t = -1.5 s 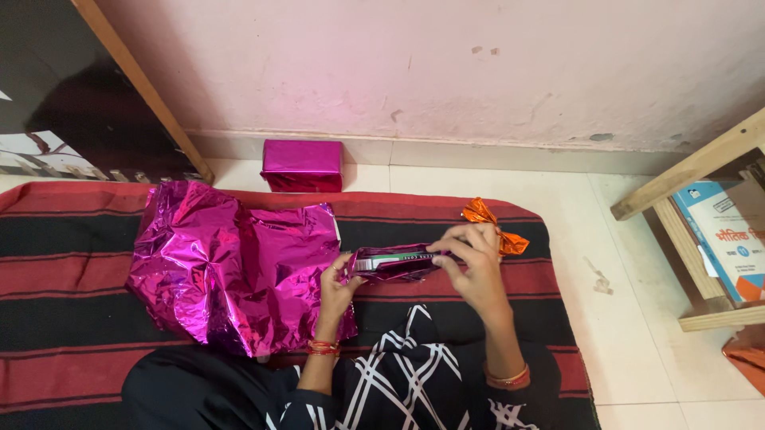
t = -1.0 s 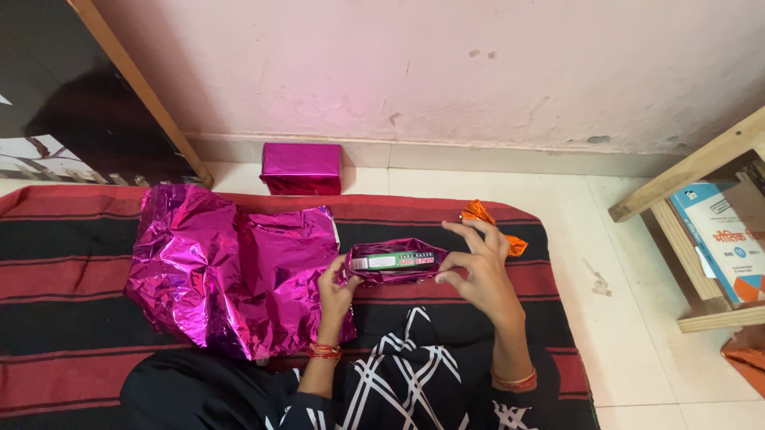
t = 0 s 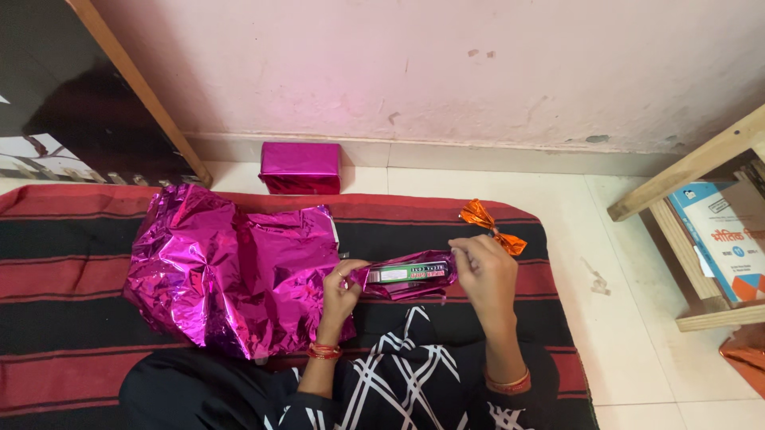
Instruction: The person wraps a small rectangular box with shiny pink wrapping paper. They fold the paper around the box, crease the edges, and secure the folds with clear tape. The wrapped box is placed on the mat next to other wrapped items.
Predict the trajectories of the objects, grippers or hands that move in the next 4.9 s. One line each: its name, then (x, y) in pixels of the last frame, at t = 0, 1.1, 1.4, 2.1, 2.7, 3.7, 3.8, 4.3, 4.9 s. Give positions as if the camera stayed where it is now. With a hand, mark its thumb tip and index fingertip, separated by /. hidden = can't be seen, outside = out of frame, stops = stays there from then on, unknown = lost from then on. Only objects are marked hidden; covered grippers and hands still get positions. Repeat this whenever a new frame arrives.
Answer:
flat box in shiny pink wrapping paper: (406, 275) (395, 264) (386, 245) stops
left hand: (356, 283)/(365, 264) (367, 280)/(362, 262) (361, 270)/(350, 255) (369, 278)/(361, 258) (362, 236)/(360, 234) (379, 281)/(378, 253) (379, 277)/(379, 247) (387, 276)/(406, 240) (396, 275)/(403, 243)
right hand: (455, 249)/(453, 241) (416, 263)/(417, 259) (386, 286)/(386, 277) (378, 276)/(381, 251) (368, 282)/(373, 254) (394, 273)/(382, 248) (391, 273)/(385, 244) (427, 241)/(436, 221) (429, 238)/(435, 234)

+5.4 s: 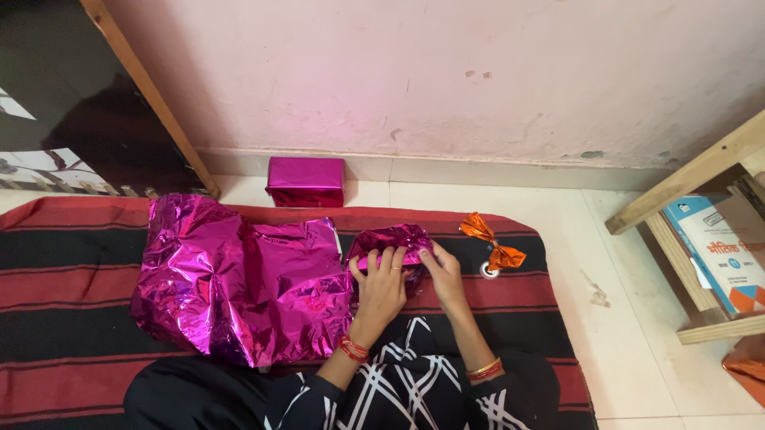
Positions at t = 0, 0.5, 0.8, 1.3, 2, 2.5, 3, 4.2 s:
left hand: (405, 271)/(400, 246) (401, 273)/(409, 245) stops
right hand: (423, 251)/(417, 240) (441, 245)/(443, 235) (430, 251)/(433, 245) (419, 262)/(421, 258) (431, 247)/(431, 246) (428, 246)/(434, 245) (432, 249)/(436, 247) (420, 254)/(432, 234)

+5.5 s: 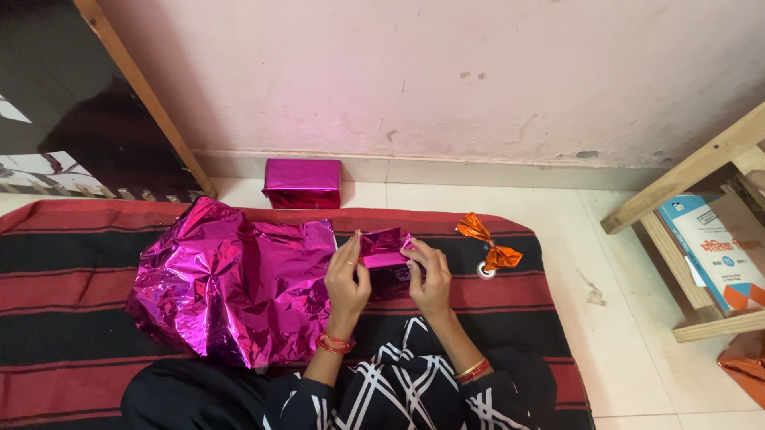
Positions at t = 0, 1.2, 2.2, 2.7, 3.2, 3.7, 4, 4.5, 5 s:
flat box in shiny pink wrapping paper: (386, 259) (387, 267) (387, 275) (388, 274) (391, 266) (391, 261) (394, 249) stops
left hand: (359, 259)/(359, 233) (368, 259)/(370, 250) (355, 270)/(369, 266) (377, 266)/(377, 256) (385, 270)/(391, 243) (385, 262)/(379, 243) (390, 257)/(379, 241) (388, 253)/(377, 239) (392, 261)/(383, 247)
right hand: (410, 258)/(414, 240) (417, 253)/(426, 231) (421, 265)/(421, 264) (414, 269)/(418, 264) (399, 264)/(418, 245) (405, 257)/(417, 238) (414, 251)/(415, 245) (407, 259)/(405, 255) (410, 257)/(412, 258)

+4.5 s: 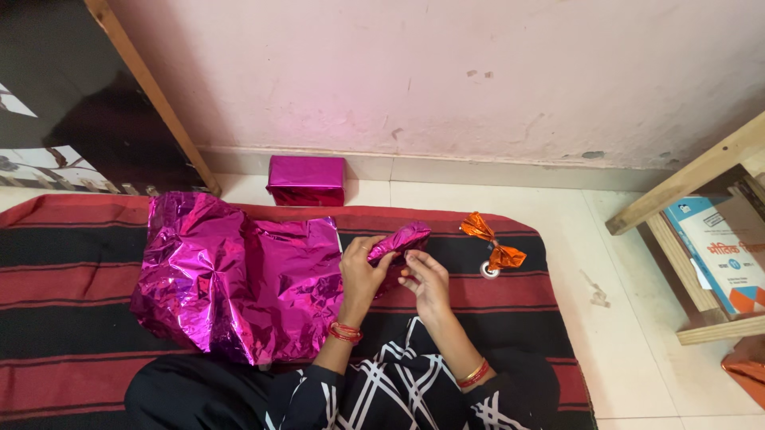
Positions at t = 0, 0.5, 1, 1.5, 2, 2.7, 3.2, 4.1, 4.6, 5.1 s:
flat box in shiny pink wrapping paper: (399, 246) (403, 248) (409, 250) (410, 253) (408, 254) (409, 257) (387, 264) (383, 259) (386, 260) (390, 269)
left hand: (393, 251)/(382, 238) (397, 259)/(388, 246) (403, 264)/(393, 249) (404, 266)/(395, 252) (403, 267)/(393, 253) (403, 270)/(394, 254) (370, 269)/(356, 259) (340, 272)/(339, 265) (346, 270)/(347, 263) (351, 273)/(351, 265)
right hand: (412, 258)/(409, 254) (414, 255)/(416, 256) (415, 257)/(415, 261) (421, 257)/(422, 261) (416, 259)/(419, 261) (409, 257)/(427, 250) (431, 246)/(437, 247) (417, 257)/(414, 247) (425, 247)/(428, 232) (417, 256)/(420, 234)

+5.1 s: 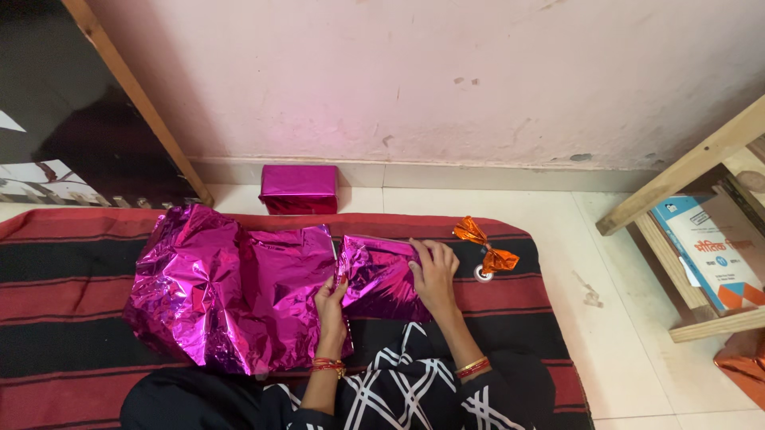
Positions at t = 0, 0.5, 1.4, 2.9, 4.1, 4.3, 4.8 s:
flat box in shiny pink wrapping paper: (384, 277) (391, 277) (428, 236) (368, 262) (380, 271) (379, 272) (381, 286)
left hand: (345, 283)/(346, 274) (326, 282)/(339, 275) (426, 408)/(424, 400) (328, 270)/(320, 259) (360, 286)/(353, 262) (352, 280)/(352, 261) (351, 281)/(358, 267)
right hand: (410, 264)/(412, 241) (427, 255)/(428, 245) (473, 243)/(478, 233) (410, 270)/(412, 261) (375, 295)/(361, 273) (371, 300)/(357, 273) (400, 265)/(409, 239)

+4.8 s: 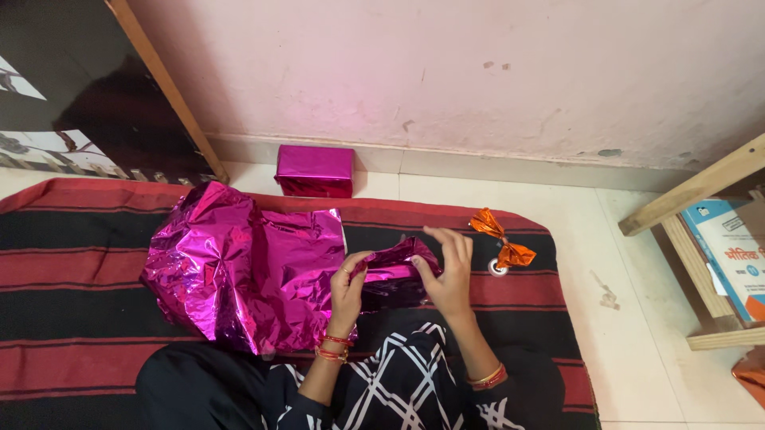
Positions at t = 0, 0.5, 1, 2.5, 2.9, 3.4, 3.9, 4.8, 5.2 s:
left hand: (364, 270)/(372, 256) (356, 262)/(343, 259) (356, 265)/(356, 251) (365, 264)/(369, 260) (368, 262)/(370, 247) (380, 265)/(378, 248) (376, 261)/(381, 252) (382, 276)/(388, 264) (373, 266)/(380, 258)
right hand: (416, 257)/(427, 231) (413, 261)/(421, 252) (414, 260)/(418, 253) (386, 243)/(383, 237) (415, 240)/(415, 219) (421, 255)/(420, 246) (428, 255)/(426, 250) (430, 258)/(428, 258) (425, 264)/(423, 263)

